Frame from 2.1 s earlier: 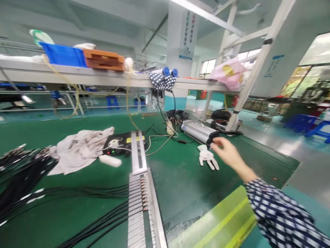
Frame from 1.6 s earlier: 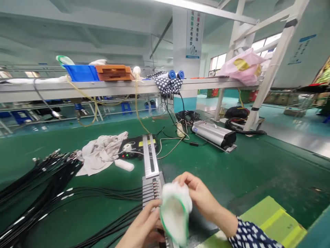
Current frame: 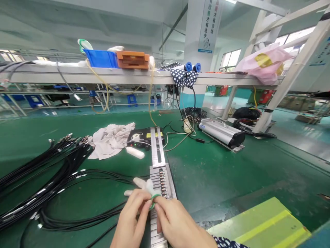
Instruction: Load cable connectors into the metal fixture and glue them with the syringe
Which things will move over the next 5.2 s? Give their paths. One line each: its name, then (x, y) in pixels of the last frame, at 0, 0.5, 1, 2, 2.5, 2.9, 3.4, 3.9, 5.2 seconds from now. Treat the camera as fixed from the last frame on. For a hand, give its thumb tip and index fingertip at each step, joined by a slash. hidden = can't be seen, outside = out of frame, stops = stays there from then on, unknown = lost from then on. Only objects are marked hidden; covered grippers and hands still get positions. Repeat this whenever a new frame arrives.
white work glove: (146, 190) (151, 191) (167, 193) (171, 195) (179, 214) (186, 209) (177, 223) (167, 194) hidden
looped black cables with connectors: (82, 203) (82, 203) (82, 203) (82, 203) (82, 203) (82, 203) (82, 203) (82, 203) (94, 196)
right hand: (156, 205)/(152, 215) (152, 178)/(131, 191) (169, 170)/(149, 190) (175, 177)/(147, 184) (183, 193)/(151, 198) (197, 186)/(165, 187) (155, 215)/(142, 202) (160, 183)/(154, 172) (159, 157)/(161, 153)

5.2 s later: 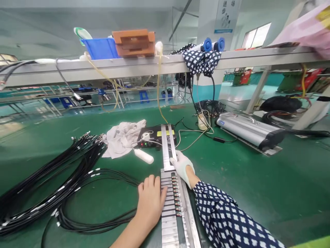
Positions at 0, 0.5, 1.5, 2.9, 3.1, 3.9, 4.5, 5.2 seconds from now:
slotted metal fixture: (173, 188) (192, 189) (195, 176) stops
black glue dispenser box: (156, 136) (156, 136) (163, 133) (168, 131) stops
white cloth rag: (124, 138) (124, 138) (124, 138) (140, 142) (141, 142) (143, 142) (138, 142) (141, 143)
looped black cables with connectors: (101, 203) (122, 197) (152, 184) stops
left hand: (162, 186)/(160, 182) (176, 185)/(175, 184) (146, 137)/(145, 138) (156, 150)/(156, 149) unknown
right hand: (170, 159)/(173, 154) (189, 161)/(188, 155) (180, 142)/(180, 132) (192, 147)/(191, 142) (192, 146)/(190, 142) stops

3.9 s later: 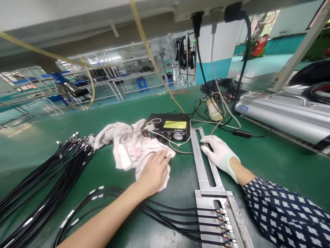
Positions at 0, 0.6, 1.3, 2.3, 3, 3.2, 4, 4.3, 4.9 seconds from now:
slotted metal fixture: (214, 200) (214, 200) (214, 200) (213, 199) (192, 202) (193, 202) (193, 202) (195, 209) (185, 199)
black glue dispenser box: (169, 127) (169, 127) (169, 127) (167, 127) (165, 132) (166, 132) (160, 139) stops
white cloth rag: (135, 147) (129, 146) (132, 148) (116, 133) stops
left hand: (163, 167)/(169, 156) (155, 157)/(160, 147) (160, 165)/(164, 153) (144, 132)/(143, 131) (146, 150)/(145, 141) (147, 150)/(146, 141) unknown
right hand: (204, 147)/(201, 143) (204, 147)/(201, 143) (203, 148)/(201, 144) (204, 150)/(210, 139) (182, 146)/(183, 139) (185, 142)/(186, 137) (187, 147)/(190, 139) (213, 220)/(212, 188) (201, 214)/(197, 189)

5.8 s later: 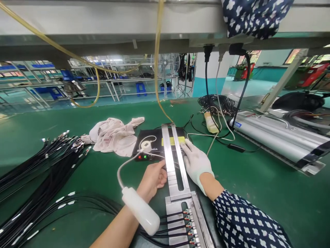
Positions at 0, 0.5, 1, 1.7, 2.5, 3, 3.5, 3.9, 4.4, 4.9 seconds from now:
white gooseneck lamp: (141, 210) (141, 210) (141, 210) (141, 210) (141, 210) (140, 209) (139, 214) (141, 213) (138, 228) (137, 239)
left hand: (165, 159)/(166, 170) (165, 162)/(165, 172) (159, 164)/(160, 150) (158, 163)/(159, 151) (140, 171)/(136, 175) (138, 157)/(139, 146) (135, 156)/(145, 146) (135, 159)/(139, 148) (124, 163)/(134, 148) (128, 165)/(133, 148)
right hand: (188, 157)/(181, 144) (188, 157)/(181, 144) (187, 157)/(181, 144) (189, 157)/(181, 144) (189, 158)/(182, 145) (195, 167)/(193, 151) (198, 171)/(197, 160) (198, 169)/(197, 161) (196, 176)/(194, 171) (196, 174)/(194, 171)

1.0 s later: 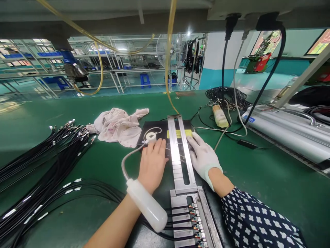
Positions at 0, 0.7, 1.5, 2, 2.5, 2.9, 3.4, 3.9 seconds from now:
white gooseneck lamp: (147, 205) (147, 205) (147, 205) (145, 204) (144, 210) (147, 209) (144, 227) (144, 242)
left hand: (164, 157)/(165, 143) (163, 156)/(164, 144) (144, 163)/(140, 166) (143, 148)/(143, 137) (140, 148)/(150, 138) (139, 151)/(143, 139) (128, 154)/(138, 139) (132, 157)/(138, 139)
right hand: (193, 151)/(187, 138) (195, 151)/(187, 138) (195, 152)/(188, 138) (202, 162)/(200, 146) (205, 166)/(204, 155) (205, 164)/(203, 156) (202, 171)/(200, 166) (203, 169)/(200, 166)

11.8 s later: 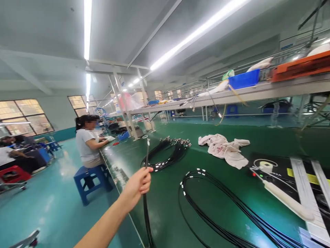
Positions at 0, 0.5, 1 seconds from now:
small bunch of black cables: (146, 200) (183, 210) (234, 225)

